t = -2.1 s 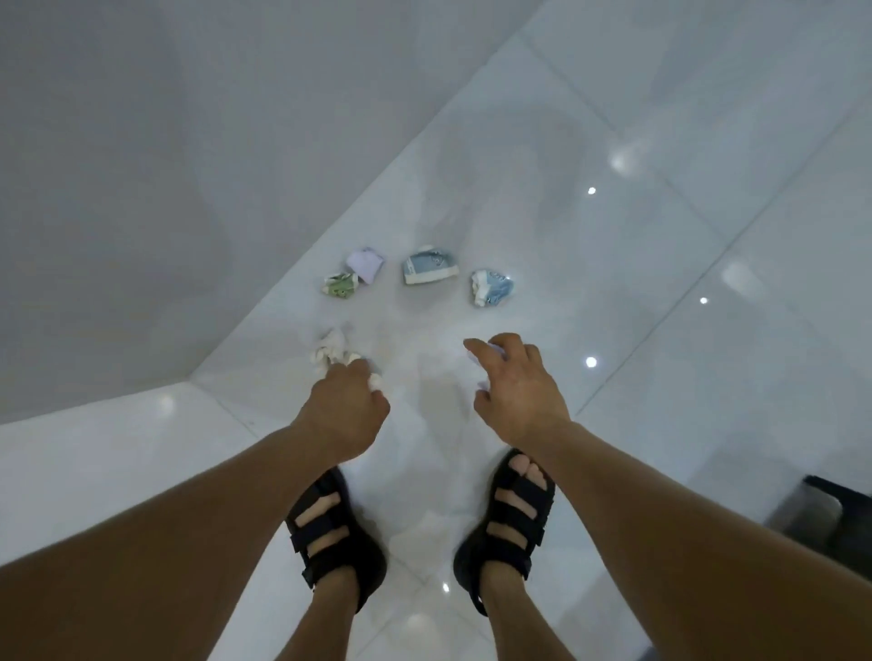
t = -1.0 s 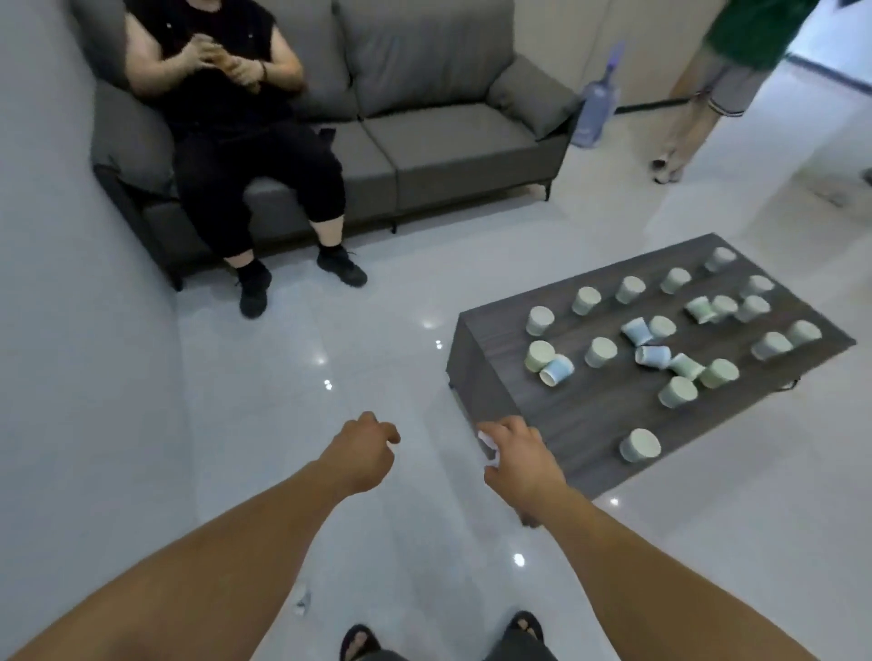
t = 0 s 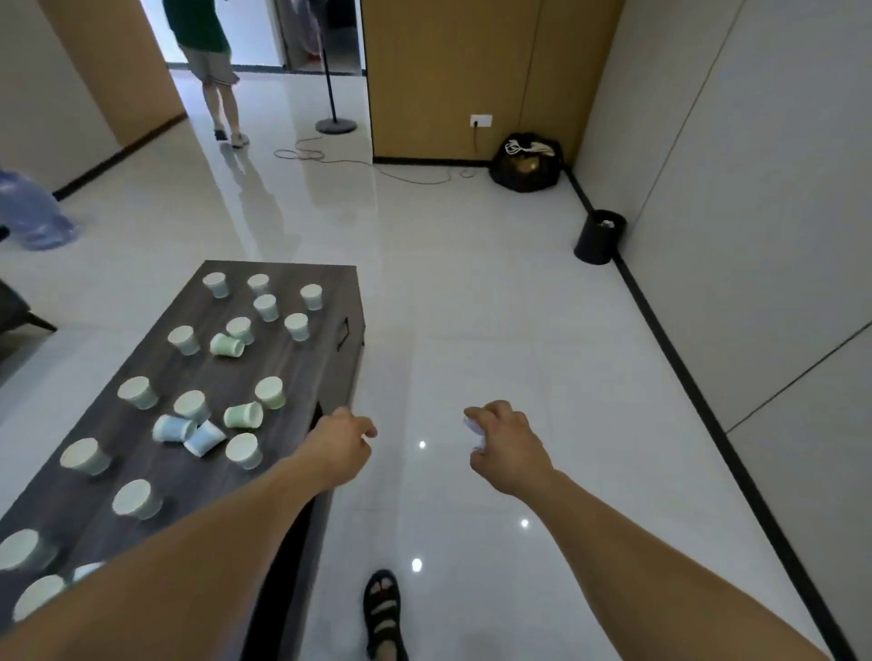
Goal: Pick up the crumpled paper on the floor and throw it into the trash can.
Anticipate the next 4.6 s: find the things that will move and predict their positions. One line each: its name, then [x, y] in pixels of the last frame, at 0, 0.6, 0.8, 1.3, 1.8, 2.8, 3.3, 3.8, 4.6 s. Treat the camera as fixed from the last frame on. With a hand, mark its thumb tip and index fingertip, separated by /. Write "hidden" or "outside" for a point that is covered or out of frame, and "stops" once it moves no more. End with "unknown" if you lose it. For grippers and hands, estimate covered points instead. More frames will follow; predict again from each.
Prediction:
crumpled lavender paper: [476, 431] [563, 298] [593, 263] [631, 209] [655, 173] [660, 136] [638, 155] [612, 211] hidden
left hand: [360, 437]/[373, 429] [489, 282]/[498, 285] [533, 251]/[540, 255] [584, 204]/[590, 203] [615, 162]/[619, 161] [639, 131]/[638, 131] [626, 147]/[623, 148] [609, 212]/[605, 208] [594, 167]/[584, 161]
right hand: [479, 445]/[466, 409] [561, 303]/[560, 282] [593, 268]/[589, 249] [633, 212]/[628, 199] [654, 175]/[652, 165] [659, 138]/[659, 132] [636, 157]/[635, 152] [610, 212]/[611, 209] [605, 169]/[605, 166]

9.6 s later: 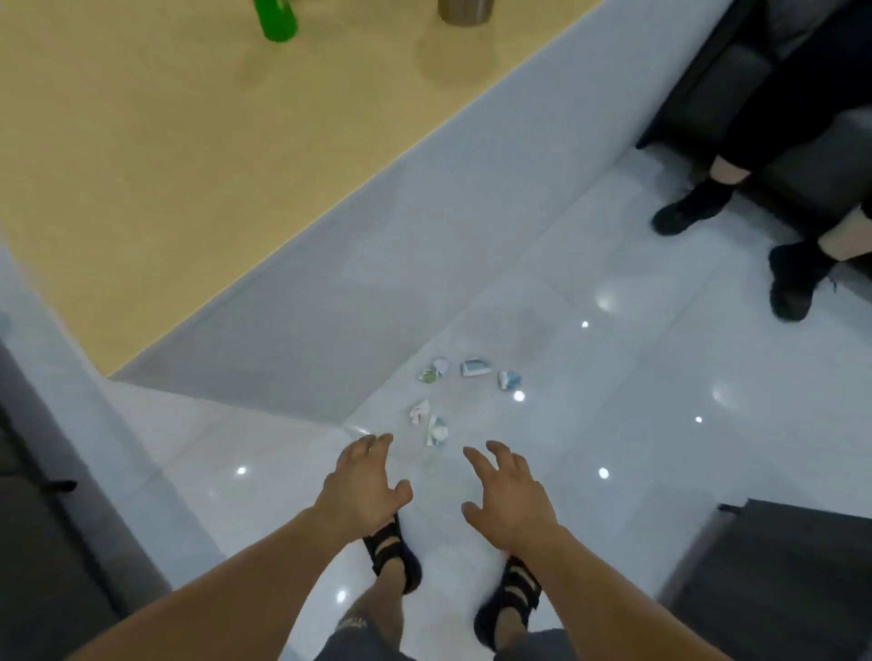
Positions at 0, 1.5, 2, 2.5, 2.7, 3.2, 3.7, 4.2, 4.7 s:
crumpled white and blue paper: [437, 432] [403, 438] [389, 446] [495, 371] [559, 367] [726, 546] outside hidden hidden
crumpled white tissue: [420, 412] [420, 412] [441, 454] [548, 415] hidden hidden hidden hidden hidden
left hand: [408, 477]/[385, 429] [411, 440]/[405, 441] [395, 450]/[388, 449] [503, 377]/[496, 364] [565, 379]/[557, 371] [738, 606]/[731, 562] outside unknown
right hand: [463, 498]/[467, 441] [429, 442]/[420, 409] [447, 450]/[440, 443] [539, 406]/[541, 408] [626, 417]/[606, 388] outside unknown

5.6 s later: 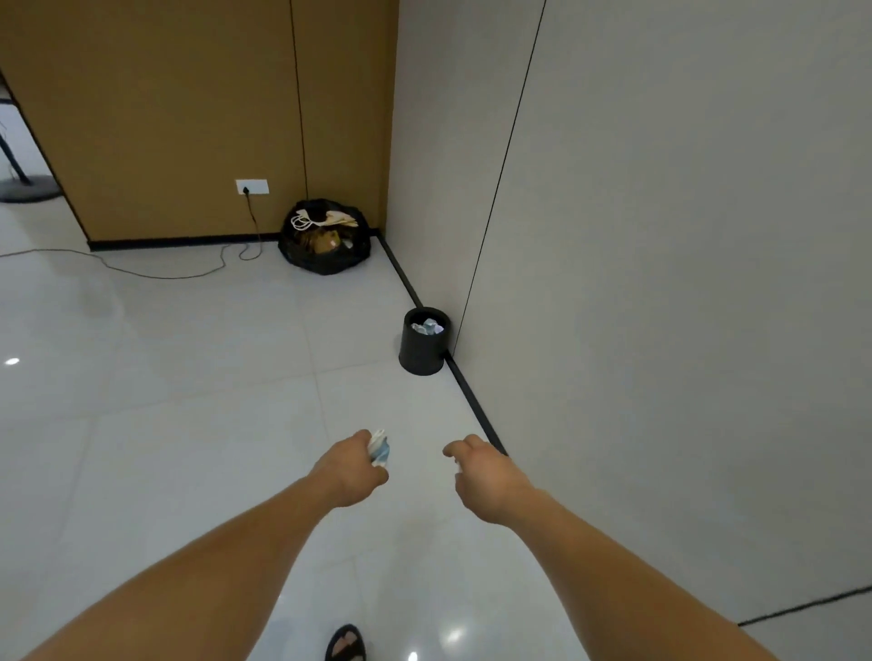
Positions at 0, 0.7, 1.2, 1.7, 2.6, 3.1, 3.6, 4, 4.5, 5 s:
crumpled white and blue paper: [379, 448] [422, 278] [428, 249] [416, 281] [417, 298] hidden hidden hidden hidden hidden
crumpled white tissue: hidden hidden [458, 254] [434, 282] [424, 300] hidden hidden hidden hidden hidden
left hand: [382, 468]/[371, 454] [425, 288]/[417, 281] [431, 255]/[424, 253] [418, 283]/[411, 284] [412, 294]/[403, 284] [373, 232]/[355, 220] [333, 239]/[300, 234] [301, 331]/[258, 345] [269, 575]/outside outside
right hand: [464, 468]/[445, 445] [468, 290]/[459, 282] [458, 255]/[451, 252] [432, 282]/[430, 280] [421, 301]/[429, 293] [393, 232]/[393, 223] [345, 229]/[324, 215] [301, 294]/[255, 281] [234, 514]/[135, 550] outside

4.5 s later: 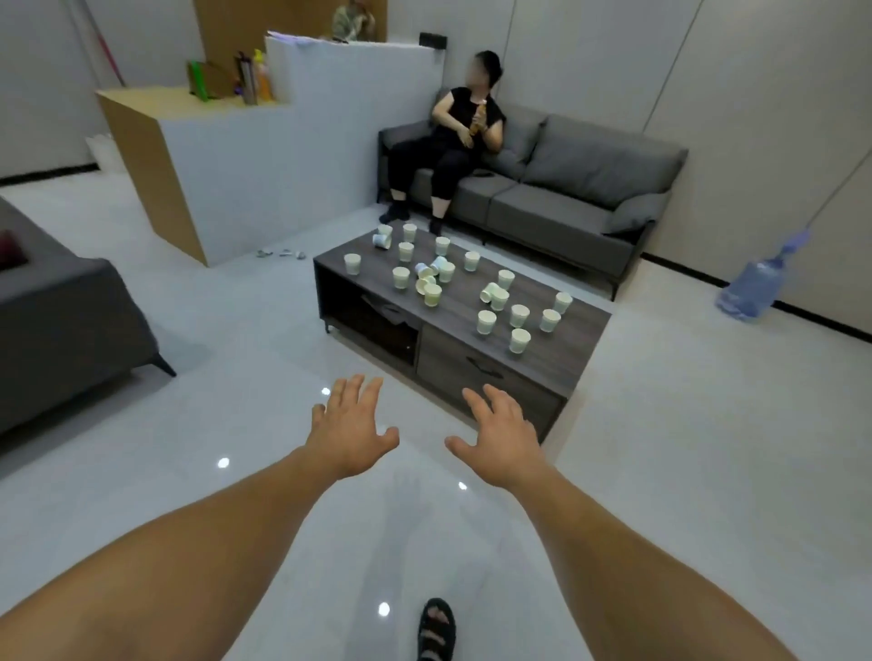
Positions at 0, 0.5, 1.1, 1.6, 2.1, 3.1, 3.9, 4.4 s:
left hand: [395, 423]/[374, 371] [315, 309]/[288, 280] [236, 234]/[216, 217] [227, 173]/[208, 159] [223, 148]/[211, 139] [255, 132]/[250, 128] [283, 216]/[280, 217] [288, 247]/[284, 249]
right hand: [448, 435]/[469, 386] [354, 312]/[361, 280] [273, 232]/[282, 212] [262, 177]/[267, 163] [247, 151]/[254, 140] [272, 138]/[279, 133] [294, 228]/[301, 225] [296, 258]/[299, 257]

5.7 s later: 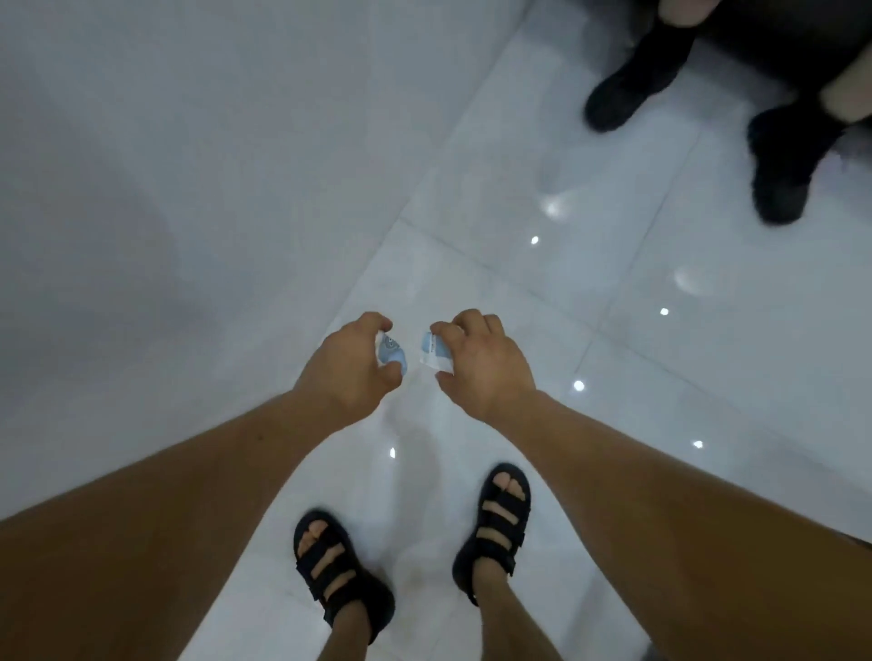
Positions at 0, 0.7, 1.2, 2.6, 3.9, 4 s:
flattened blue paper with white rim: [391, 353] outside hidden hidden hidden hidden

